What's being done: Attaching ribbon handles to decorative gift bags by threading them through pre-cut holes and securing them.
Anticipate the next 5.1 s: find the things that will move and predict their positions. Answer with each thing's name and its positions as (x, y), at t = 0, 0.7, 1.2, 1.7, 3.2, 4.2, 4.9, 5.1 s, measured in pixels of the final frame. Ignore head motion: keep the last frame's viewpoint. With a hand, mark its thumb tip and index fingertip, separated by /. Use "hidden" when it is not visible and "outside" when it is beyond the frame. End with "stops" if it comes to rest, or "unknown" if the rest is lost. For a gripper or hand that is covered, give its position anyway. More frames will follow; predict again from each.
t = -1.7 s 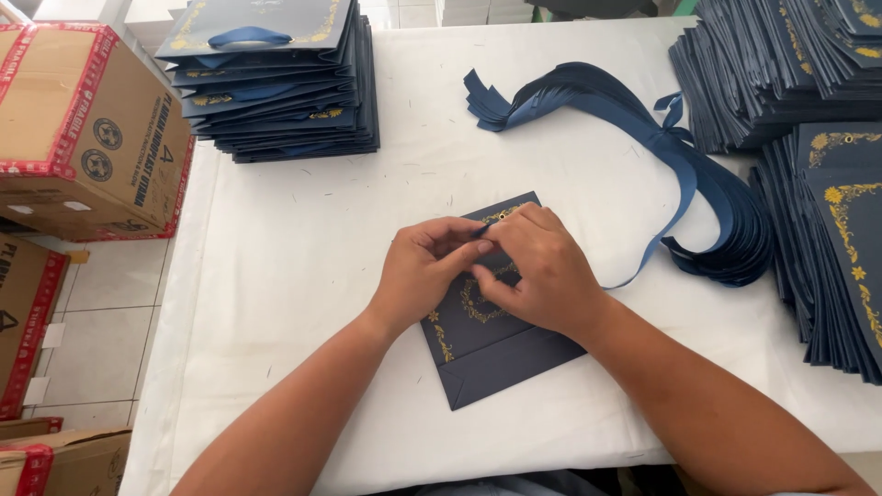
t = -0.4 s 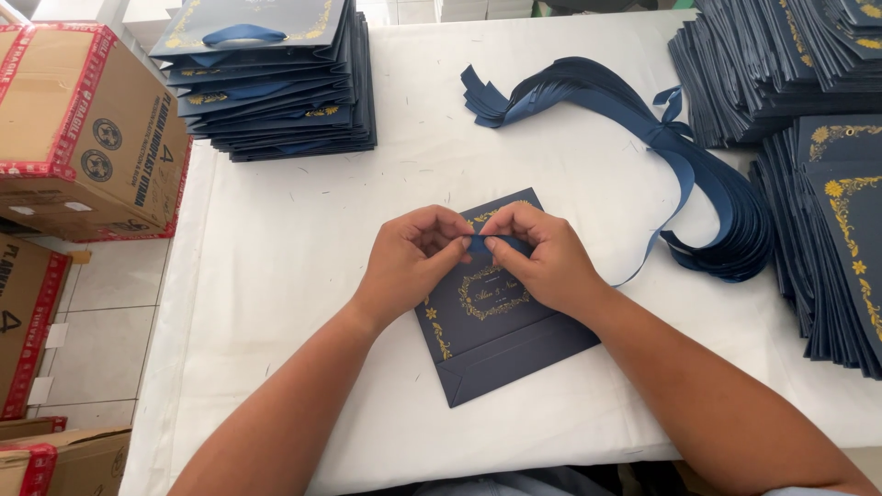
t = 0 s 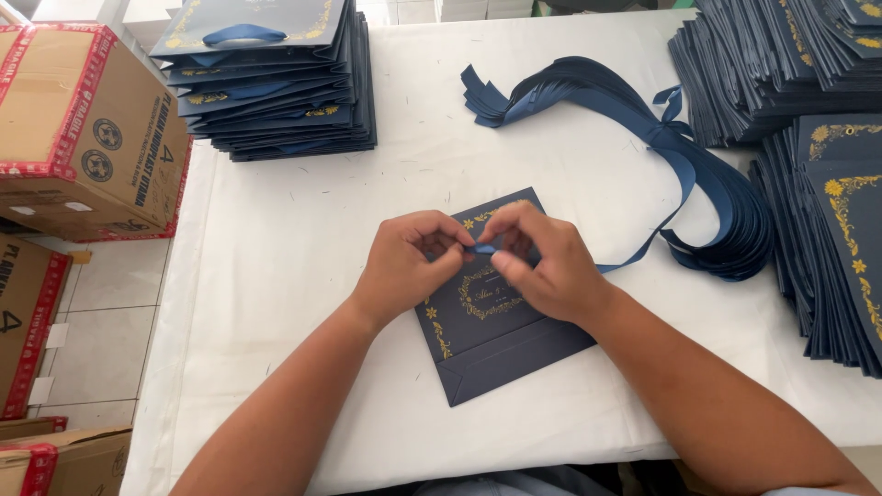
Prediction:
navy gift bag with gold floral print: (492, 300) (492, 300) (492, 300) (492, 300) (492, 300) (478, 335) (488, 341) (490, 342)
single blue satin ribbon: (611, 267) (627, 282) (629, 287) (629, 286) (624, 275) (630, 285) (636, 291) (635, 293)
left hand: (463, 251)/(473, 243) (476, 251)/(477, 234) (475, 247)/(479, 238) (465, 250)/(474, 243) (485, 228)/(486, 222) (451, 274)/(458, 264) (446, 257)/(482, 253) (463, 262)/(481, 256)
right hand: (492, 251)/(487, 234) (490, 244)/(488, 243) (487, 246)/(488, 241) (489, 246)/(481, 248) (493, 226)/(494, 229) (483, 244)/(487, 245) (481, 248)/(487, 246) (479, 254)/(485, 252)

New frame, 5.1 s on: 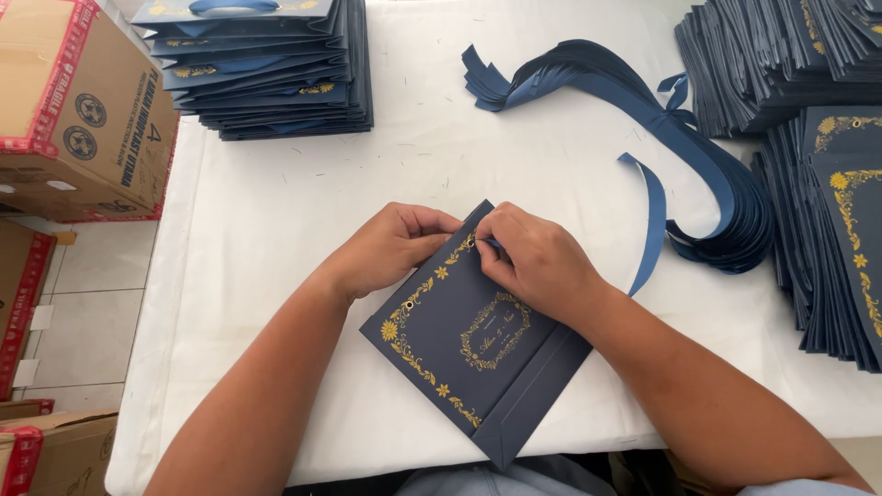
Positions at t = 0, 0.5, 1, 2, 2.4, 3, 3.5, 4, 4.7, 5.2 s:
navy gift bag with gold floral print: (489, 332) (490, 337) (492, 341) (492, 342) (491, 347) (489, 347) (489, 344) (476, 334) (583, 331) (587, 326)
single blue satin ribbon: (638, 285) (636, 287) (638, 288) (642, 283) (636, 272) (577, 306) (472, 204) (376, 195) (477, 226) (479, 238)
left hand: (464, 250)/(482, 244) (468, 253)/(477, 245) (467, 255)/(472, 249) (457, 248)/(463, 257) (432, 225)/(435, 228) (465, 244)/(469, 224) (483, 232)/(458, 238) (359, 141)/(364, 146) (405, 178)/(453, 192) (424, 179)/(467, 191)
right hand: (480, 242)/(486, 240) (473, 247)/(481, 244) (473, 244)/(480, 245) (463, 267)/(460, 202) (464, 293)/(467, 232) (485, 253)/(492, 238) (476, 242)/(490, 248) (449, 292)/(442, 218) (516, 247)/(507, 177) (552, 207)/(556, 213)

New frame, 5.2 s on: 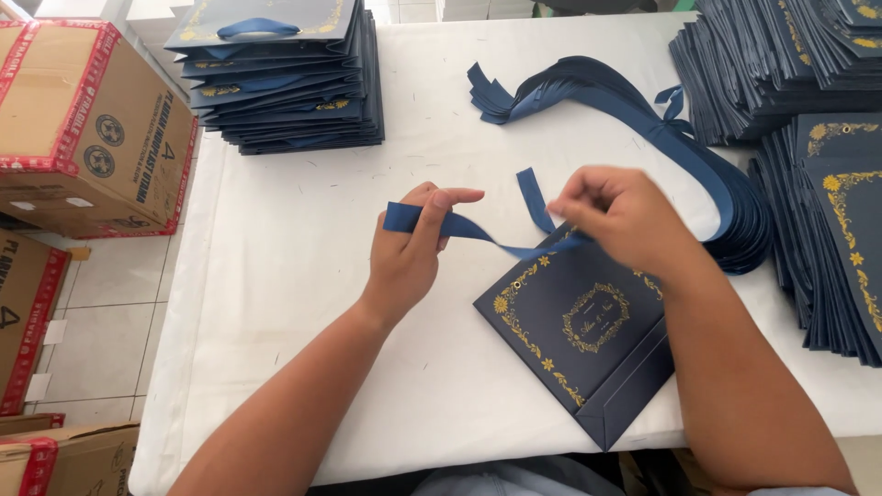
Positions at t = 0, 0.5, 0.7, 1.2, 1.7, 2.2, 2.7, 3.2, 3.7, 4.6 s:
single blue satin ribbon: (489, 240) (447, 189) (436, 205) (488, 239) (474, 266) (502, 246) (500, 250) (508, 253) (492, 243) (503, 257)
left hand: (437, 184)/(477, 196) (300, 142)/(352, 127) (268, 133)/(323, 109) (475, 225)/(473, 237) (462, 191)/(469, 231) (496, 231)/(498, 203) (489, 227)/(492, 233) (494, 231)/(489, 230) (487, 243)/(488, 225) (483, 218)/(486, 210)
right hand: (557, 211)/(561, 217) (669, 128)/(594, 161) (570, 162)/(551, 204) (502, 253)/(495, 173) (507, 233)/(509, 239) (490, 258)/(513, 255) (484, 272)/(510, 264) (489, 255)/(500, 242) (497, 249)/(501, 247) (496, 241)/(490, 237)

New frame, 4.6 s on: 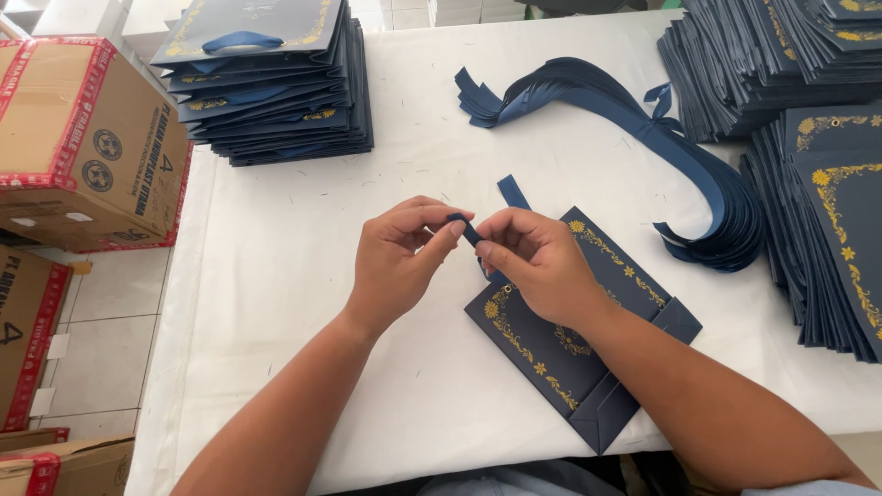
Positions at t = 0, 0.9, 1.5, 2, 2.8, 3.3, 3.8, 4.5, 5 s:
navy gift bag with gold floral print: (583, 328) (583, 328) (583, 328) (583, 328) (583, 328) (583, 328) (583, 323) (560, 311) (558, 310)
single blue satin ribbon: (488, 262) (507, 290) (508, 298) (505, 296) (492, 277) (502, 280) (607, 262) (525, 240) (522, 240)
left hand: (465, 224)/(469, 216) (467, 235)/(481, 229) (478, 263)/(483, 243) (482, 258)/(487, 244) (467, 233)/(474, 227) (478, 238)/(479, 233) (516, 320)/(494, 269) (481, 284)/(488, 275) (477, 279)/(487, 274)
right hand: (481, 246)/(475, 243) (482, 245)/(481, 252) (481, 262)/(484, 264) (481, 259)/(486, 266) (484, 241)/(485, 246) (488, 240)/(490, 241) (800, 164)/(815, 183) (507, 275)/(513, 277) (503, 278)/(511, 277)

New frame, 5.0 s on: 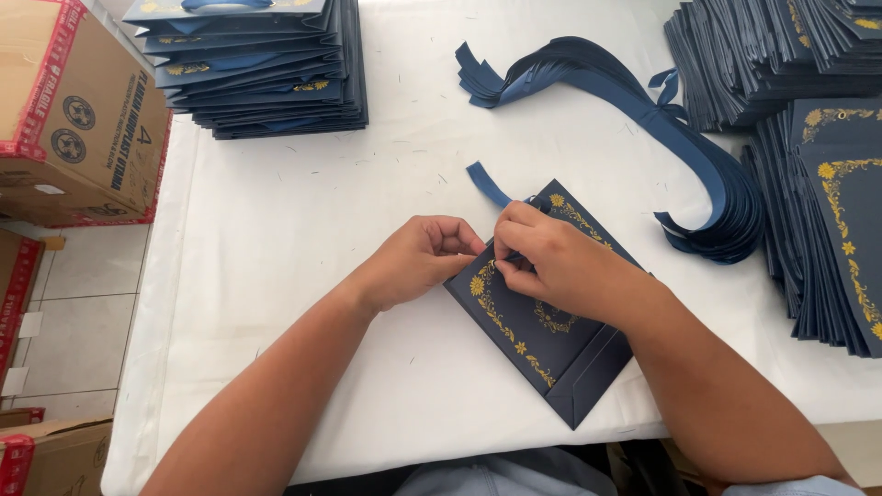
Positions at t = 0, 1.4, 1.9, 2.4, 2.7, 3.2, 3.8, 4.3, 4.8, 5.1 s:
navy gift bag with gold floral print: (558, 300) (549, 329) (537, 336) (521, 387) (505, 386) (482, 376) (486, 372) (487, 375) (484, 370) (498, 366)
single blue satin ribbon: (524, 227) (484, 279) (491, 262) (491, 287) (483, 296) (469, 281) (472, 298) (468, 286) (465, 281) (474, 278)
left hand: (475, 266)/(486, 261) (385, 198)/(391, 186) (458, 259)/(421, 273) (448, 259)/(410, 272) (442, 250)/(426, 257) (449, 229)/(412, 258) (434, 247)/(426, 255) (437, 221)/(416, 240) (419, 232)/(410, 235) (428, 225)/(423, 227)
right hand: (502, 266)/(511, 265) (461, 348)/(477, 270) (531, 188)/(531, 209) (508, 260)/(521, 261) (493, 226)/(505, 230) (500, 229)/(512, 244) (498, 235)/(511, 246) (491, 212)/(508, 237) (495, 222)/(508, 234) (494, 207)/(495, 199)

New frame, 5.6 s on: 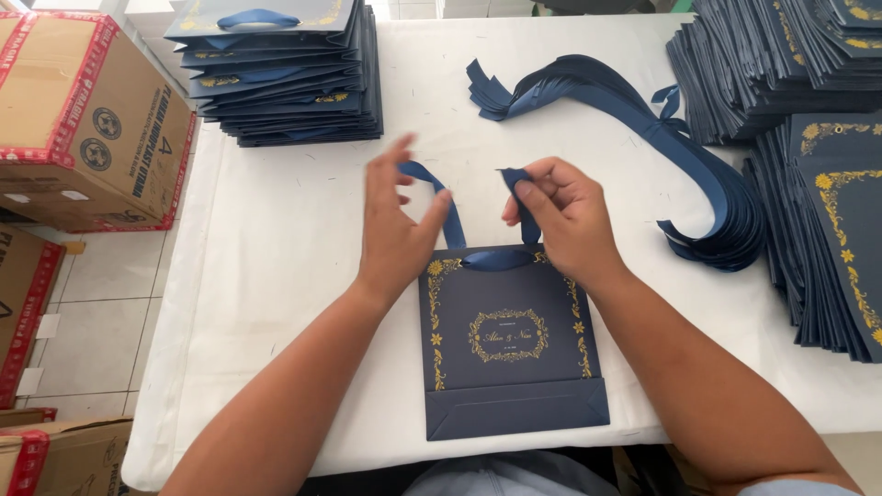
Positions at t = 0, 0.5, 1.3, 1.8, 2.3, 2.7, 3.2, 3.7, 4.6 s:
left hand: (444, 195)/(407, 137) (466, 207)/(430, 211) (479, 130)/(484, 128) (524, 161)/(525, 160) (523, 167)/(524, 161) (509, 160)/(520, 152) (515, 195)/(522, 173) (517, 185)/(523, 170) (494, 150)/(508, 150)
right hand: (516, 183)/(510, 188) (514, 171)/(507, 184) (516, 181)/(513, 182) (528, 170)/(528, 182) (520, 171)/(516, 176) (523, 175)/(515, 185) (517, 187)/(512, 195) (514, 191)/(512, 193) (523, 187)/(500, 211)

